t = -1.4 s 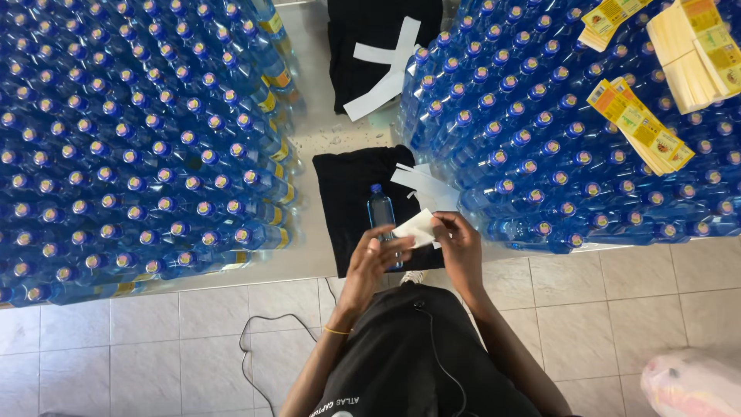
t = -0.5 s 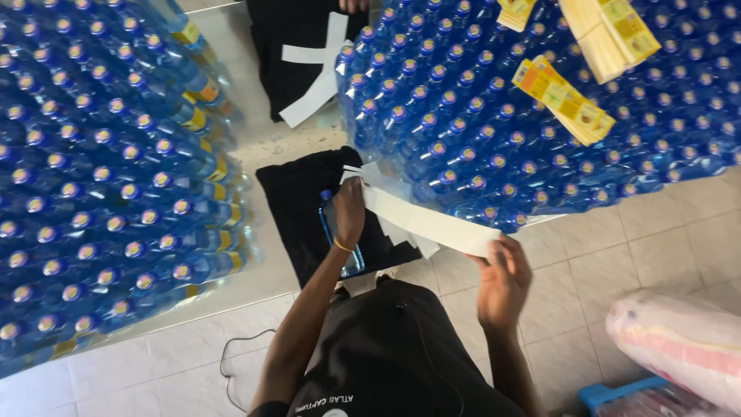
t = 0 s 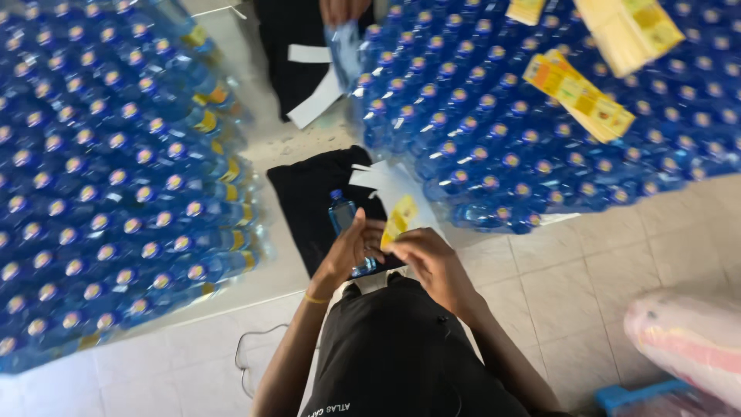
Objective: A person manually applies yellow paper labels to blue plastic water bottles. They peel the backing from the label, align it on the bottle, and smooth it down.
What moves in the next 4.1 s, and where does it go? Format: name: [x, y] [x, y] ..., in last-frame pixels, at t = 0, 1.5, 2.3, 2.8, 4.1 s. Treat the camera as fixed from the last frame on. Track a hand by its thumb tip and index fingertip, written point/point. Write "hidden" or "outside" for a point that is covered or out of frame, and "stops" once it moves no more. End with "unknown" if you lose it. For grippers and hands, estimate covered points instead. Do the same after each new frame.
blue plastic water bottle: [346, 225] [346, 225] [346, 225] [327, 248] [345, 228]
yellow paper label: [399, 221] [356, 259] [356, 252] [356, 286] [353, 268]
left hand: [360, 218]/[390, 232] [347, 265]/[345, 276] [353, 260]/[346, 265] [303, 253]/[300, 195] [343, 275]/[326, 223]
right hand: [402, 260]/[389, 254] [373, 256]/[379, 259] [359, 267]/[379, 252] [383, 256]/[367, 245] [364, 226]/[334, 244]

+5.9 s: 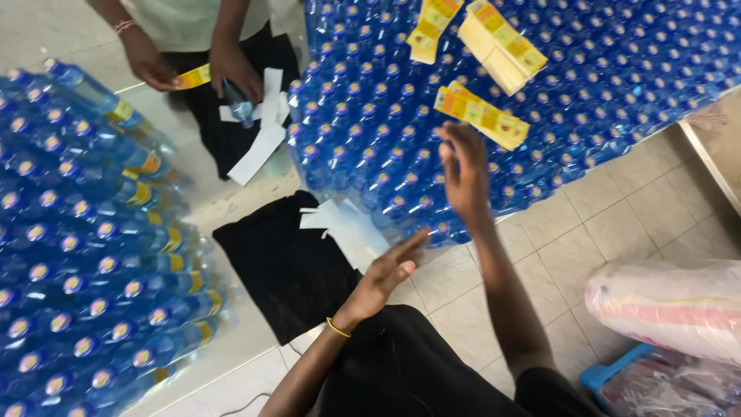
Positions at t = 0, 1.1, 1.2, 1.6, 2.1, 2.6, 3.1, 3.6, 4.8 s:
yellow paper label: hidden [380, 217] [362, 240] [339, 264] [312, 269] [307, 283] [339, 290] [308, 277] [340, 264]
white backing strip: hidden [384, 214] [366, 236] [342, 261] [313, 266] [306, 281] [329, 266] [365, 268] hidden
white backing strip: hidden [376, 221] [358, 244] [334, 269] [306, 271] [306, 274] [306, 278] [306, 281] [336, 266]
left hand: [407, 264]/[421, 234] [307, 249]/[294, 253] [312, 252]/[296, 257] [292, 259]/[296, 254] [296, 280]/[299, 275] [303, 284]/[308, 279] [318, 280]/[322, 278] [271, 274]/[277, 271] [354, 274]/[341, 254]
right hand: [441, 156]/[444, 132] [399, 225]/[395, 214] [379, 245]/[375, 233] [354, 269]/[350, 260] [314, 289]/[312, 269] [308, 295]/[303, 276] [339, 263]/[335, 263] [369, 281]/[365, 280] [348, 265]/[345, 259]

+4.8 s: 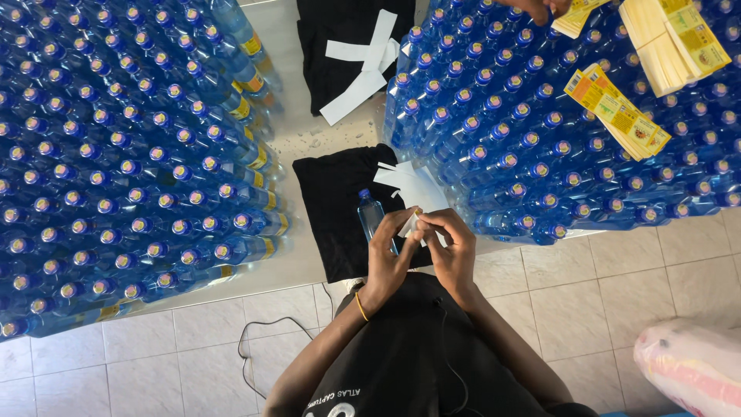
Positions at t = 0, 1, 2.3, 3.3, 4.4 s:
yellow paper label: [413, 225] [449, 249] [372, 242] [384, 259] [385, 259]
white backing strip: [409, 226] [437, 238] hidden hidden hidden
left hand: [425, 239]/[417, 216] [434, 223]/[439, 223] [358, 251]/[360, 249] [376, 268]/[371, 271] [379, 267]/[373, 271]
right hand: [421, 228]/[420, 222] [459, 240]/[456, 234] [431, 251]/[433, 226] [396, 259]/[402, 262] [397, 259]/[404, 260]

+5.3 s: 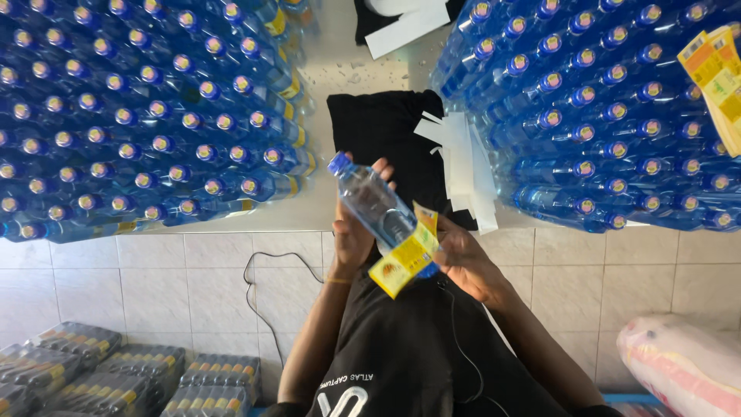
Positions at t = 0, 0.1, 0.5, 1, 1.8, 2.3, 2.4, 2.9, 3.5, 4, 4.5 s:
blue plastic water bottle: [380, 212] [374, 217] [387, 203] [385, 198] [441, 192] [447, 180] [448, 175] [424, 170] [302, 104] [293, 99] [293, 99]
yellow paper label: [408, 255] [412, 261] [415, 246] [413, 228] [435, 238] [440, 219] [437, 216] [419, 210] [359, 157] [310, 112] [310, 112]
left hand: [336, 235]/[349, 171] [335, 231]/[353, 143] [377, 200]/[379, 147] [384, 186]/[374, 146] [394, 190]/[414, 157] [439, 224]/[421, 174] [441, 223]/[424, 176] [414, 233]/[393, 187] [316, 254]/[310, 228] [364, 202]/[377, 179] [487, 128]/[485, 84]
right hand: [434, 259]/[420, 220] [438, 256]/[413, 218] [415, 241]/[412, 206] [392, 252]/[406, 205] [464, 193]/[417, 188] [479, 179]/[442, 176] [471, 185]/[449, 178] [431, 178]/[441, 165] [282, 126]/[298, 88] [341, 195]/[344, 159] [516, 200]/[510, 160]

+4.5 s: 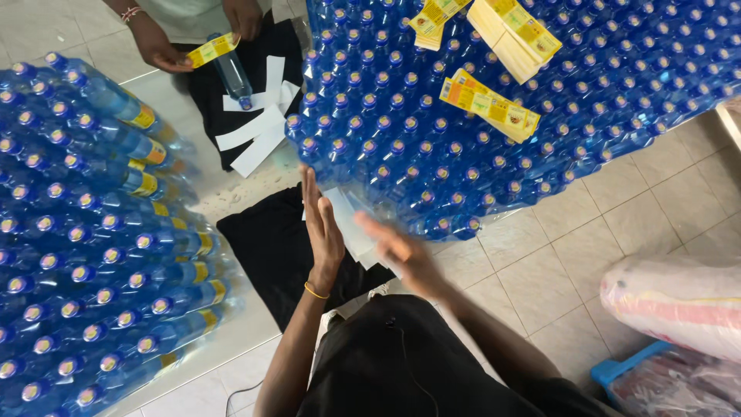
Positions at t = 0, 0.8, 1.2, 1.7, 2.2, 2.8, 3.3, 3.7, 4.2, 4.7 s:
blue plastic water bottle: hidden [357, 207] [315, 267] [323, 273] stops
yellow paper label: hidden [487, 103] [384, 211] [336, 253] [305, 260] [309, 270] [303, 260] [324, 288] [336, 275] [350, 276]
white backing strip: hidden hidden [388, 206] [339, 248] [306, 257] [312, 267] [347, 254] [358, 258] hidden hidden
white backing strip: hidden hidden [379, 215] [331, 257] [300, 260] [297, 261] [295, 263] [321, 289] [335, 278] [334, 270]
left hand: [329, 207]/[313, 176] [373, 215]/[334, 207] [312, 247]/[297, 253] [296, 254]/[294, 245] [293, 268]/[297, 265] [312, 275]/[314, 273] [271, 279]/[278, 276] [300, 274]/[303, 269] [304, 294]/[311, 285] [346, 277]/[341, 260]
right hand: [376, 253]/[364, 221] [491, 113]/[491, 110] [403, 213]/[403, 205] [349, 257]/[346, 246] [307, 279]/[302, 266] [315, 282]/[312, 267] [370, 264]/[367, 270] [355, 267]/[350, 254] [357, 260]/[355, 259] [351, 269]/[345, 264]

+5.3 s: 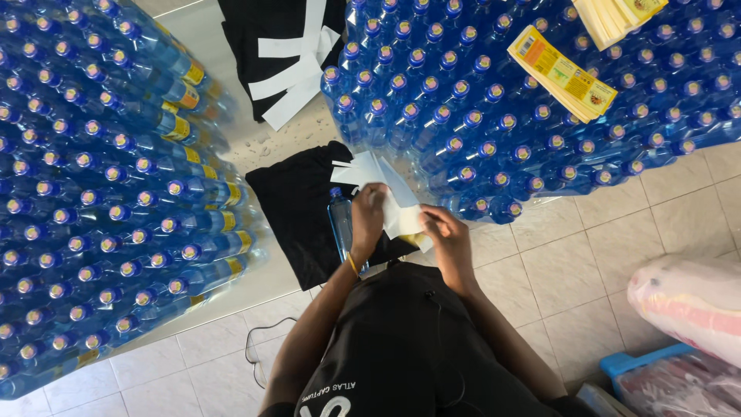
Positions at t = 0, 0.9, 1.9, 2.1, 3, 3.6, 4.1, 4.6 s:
blue plastic water bottle: [345, 229] [345, 229] [345, 229] [345, 229] [345, 229] [345, 229] [313, 257] [319, 238]
yellow paper label: [411, 226] [330, 245] [355, 258] [355, 256] [354, 257] [356, 255] [338, 290] [343, 285]
left hand: [382, 197]/[390, 196] [323, 244]/[331, 241] [341, 266]/[337, 269] [341, 265]/[337, 269] [342, 264]/[338, 270] [348, 260]/[342, 266] [278, 277]/[292, 234] [328, 238]/[315, 213]
right hand: [424, 224]/[421, 216] [355, 286]/[346, 287] [370, 260]/[379, 256] [371, 258]/[379, 256] [371, 258]/[377, 259] [352, 277]/[374, 254] [360, 304]/[359, 264] [339, 253]/[348, 211]

